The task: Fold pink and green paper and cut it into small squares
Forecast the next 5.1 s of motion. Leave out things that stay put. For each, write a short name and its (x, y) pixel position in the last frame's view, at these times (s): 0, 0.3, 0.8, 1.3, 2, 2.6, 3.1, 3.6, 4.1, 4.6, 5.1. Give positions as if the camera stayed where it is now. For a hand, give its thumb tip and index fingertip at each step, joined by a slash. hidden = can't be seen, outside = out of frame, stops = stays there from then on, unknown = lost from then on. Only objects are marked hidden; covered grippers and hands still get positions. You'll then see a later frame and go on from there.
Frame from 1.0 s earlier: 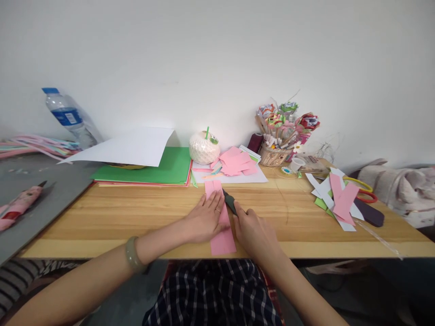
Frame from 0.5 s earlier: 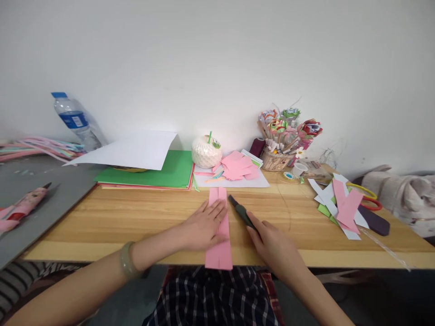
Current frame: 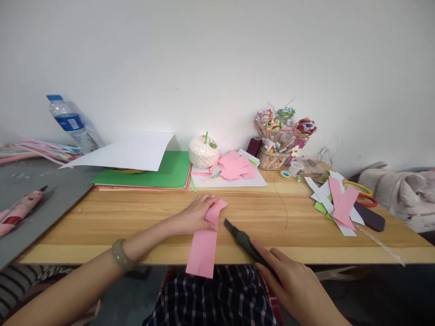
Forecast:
dark green utility knife: (249, 247) (249, 250) (255, 252) (249, 252) (243, 239) (244, 228) (273, 211) (284, 220) stops
wide pink paper strip: (205, 239) (203, 236) (200, 240) (198, 237) (204, 247) (204, 246) (203, 245) (207, 246) (206, 248) (202, 246) (227, 207)
narrow pink paper strip: hidden hidden hidden hidden hidden hidden (207, 264) (245, 286) (305, 236) (341, 206) (341, 206)
left hand: (216, 231)/(223, 201) (217, 228)/(227, 205) (219, 230)/(230, 215) (221, 212)/(228, 216) (225, 218)/(232, 204) (224, 219)/(231, 204) (226, 222)/(227, 201) (223, 218)/(227, 201) (220, 216)/(227, 203) (212, 207)/(219, 196) (222, 187)/(218, 190)
right hand: (262, 262)/(250, 241) (261, 265)/(249, 243) (268, 269)/(255, 246) (263, 269)/(251, 245) (253, 256)/(248, 235) (253, 240)/(251, 223) (269, 224)/(268, 209) (256, 282)/(242, 274) unknown

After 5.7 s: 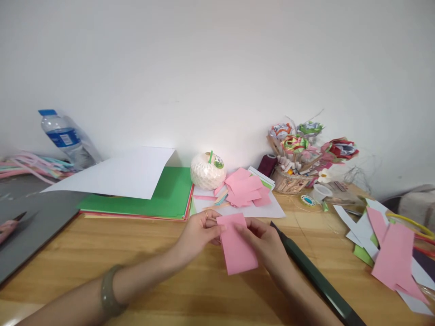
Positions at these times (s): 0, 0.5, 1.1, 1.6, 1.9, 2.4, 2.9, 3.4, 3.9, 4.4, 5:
wide pink paper strip: (237, 243) (239, 245) (240, 246) (240, 247) (240, 247) (239, 259) (235, 271) stops
left hand: (231, 226)/(223, 222) (232, 230)/(230, 226) (233, 231)/(231, 228) (231, 230)/(228, 232) (231, 229)/(228, 231) (225, 234)/(224, 235) (219, 244)/(220, 239) (211, 245)/(215, 248) (219, 260)/(224, 271) (216, 261)/(220, 269) (220, 270)/(223, 279)
right hand: (236, 222)/(234, 229) (237, 223)/(239, 236) (237, 225)/(241, 239) (237, 225)/(240, 238) (237, 225)/(241, 239) (229, 234)/(238, 249) (232, 251)/(237, 260) (233, 247)/(236, 252) (226, 246)/(228, 240) outside/(244, 264) (315, 315)/(309, 277)

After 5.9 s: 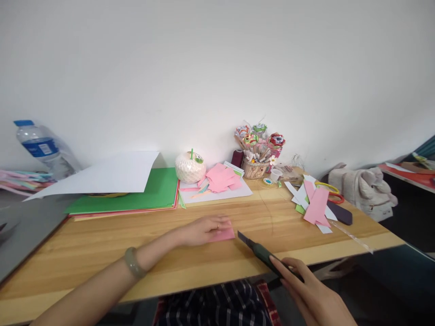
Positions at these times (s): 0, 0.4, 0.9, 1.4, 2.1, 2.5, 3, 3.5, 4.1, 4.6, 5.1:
dark green utility knife: (267, 258) (261, 266) (258, 266) (259, 264) (257, 264) (255, 253) (252, 250) (251, 247) (251, 246) (246, 236) (280, 209)
wide pink paper strip: (220, 232) (219, 232) (219, 231) (221, 231) (221, 231) (220, 229) (221, 228) (220, 227) (219, 229) (219, 229) (225, 248)
left hand: (221, 233)/(235, 231) (218, 231)/(231, 225) (219, 230)/(231, 225) (220, 233)/(230, 222) (220, 234)/(230, 224) (220, 233)/(226, 213) (218, 230)/(222, 219) (216, 228)/(222, 218) (217, 234)/(223, 220) (217, 234)/(223, 220) (220, 294)/(224, 243)
right hand: (292, 282)/(270, 258) (294, 295)/(265, 268) (286, 288)/(262, 266) (278, 286)/(260, 263) (271, 287)/(256, 262) (262, 268)/(251, 248) (262, 267)/(250, 248) (258, 259)/(247, 242) (261, 259)/(248, 242) (254, 247)/(244, 232) (281, 215)/(279, 205)

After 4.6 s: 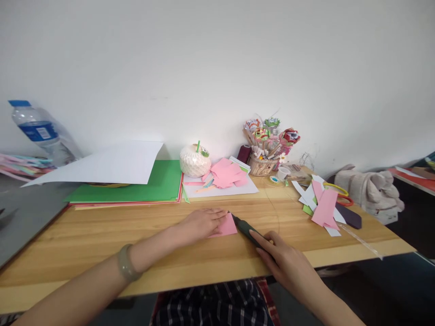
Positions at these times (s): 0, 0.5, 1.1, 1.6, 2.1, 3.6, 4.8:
dark green utility knife: (253, 235) (288, 209) (293, 207) stops
wide pink paper strip: (224, 226) (230, 246) (228, 164) hidden hidden hidden hidden
left hand: (222, 232)/(228, 217) (225, 293)/(229, 240) (234, 176)/(231, 163) (223, 189)/(220, 176) (216, 184)/(226, 170) (139, 195)/(146, 190) (136, 195)/(141, 189)
right hand: (261, 247)/(250, 231) (289, 215)/(287, 205) (265, 190)/(263, 182) (233, 178)/(233, 175) (229, 172)/(231, 169) (161, 198)/(160, 189) unknown

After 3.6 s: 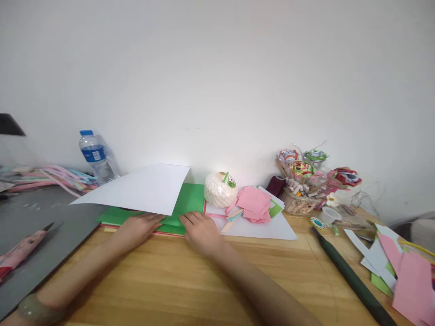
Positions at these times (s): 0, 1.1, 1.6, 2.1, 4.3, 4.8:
green paper sheet: (163, 217) hidden outside (292, 322) (251, 284) (251, 285)
left hand: (161, 224)/(167, 217) (157, 225)/(163, 216) outside outside (247, 262)/(257, 256) (245, 262)/(257, 254)

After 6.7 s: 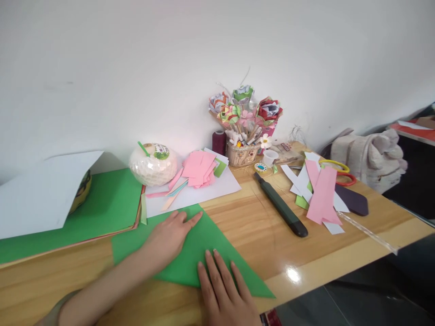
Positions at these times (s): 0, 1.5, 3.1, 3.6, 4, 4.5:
left hand: (180, 228)/(200, 213) (179, 228)/(199, 215) (182, 227)/(199, 218) (184, 227)/(200, 217) (183, 229)/(200, 215) (210, 254)/(218, 233)
right hand: (199, 298)/(198, 264) (191, 309)/(199, 265) unknown

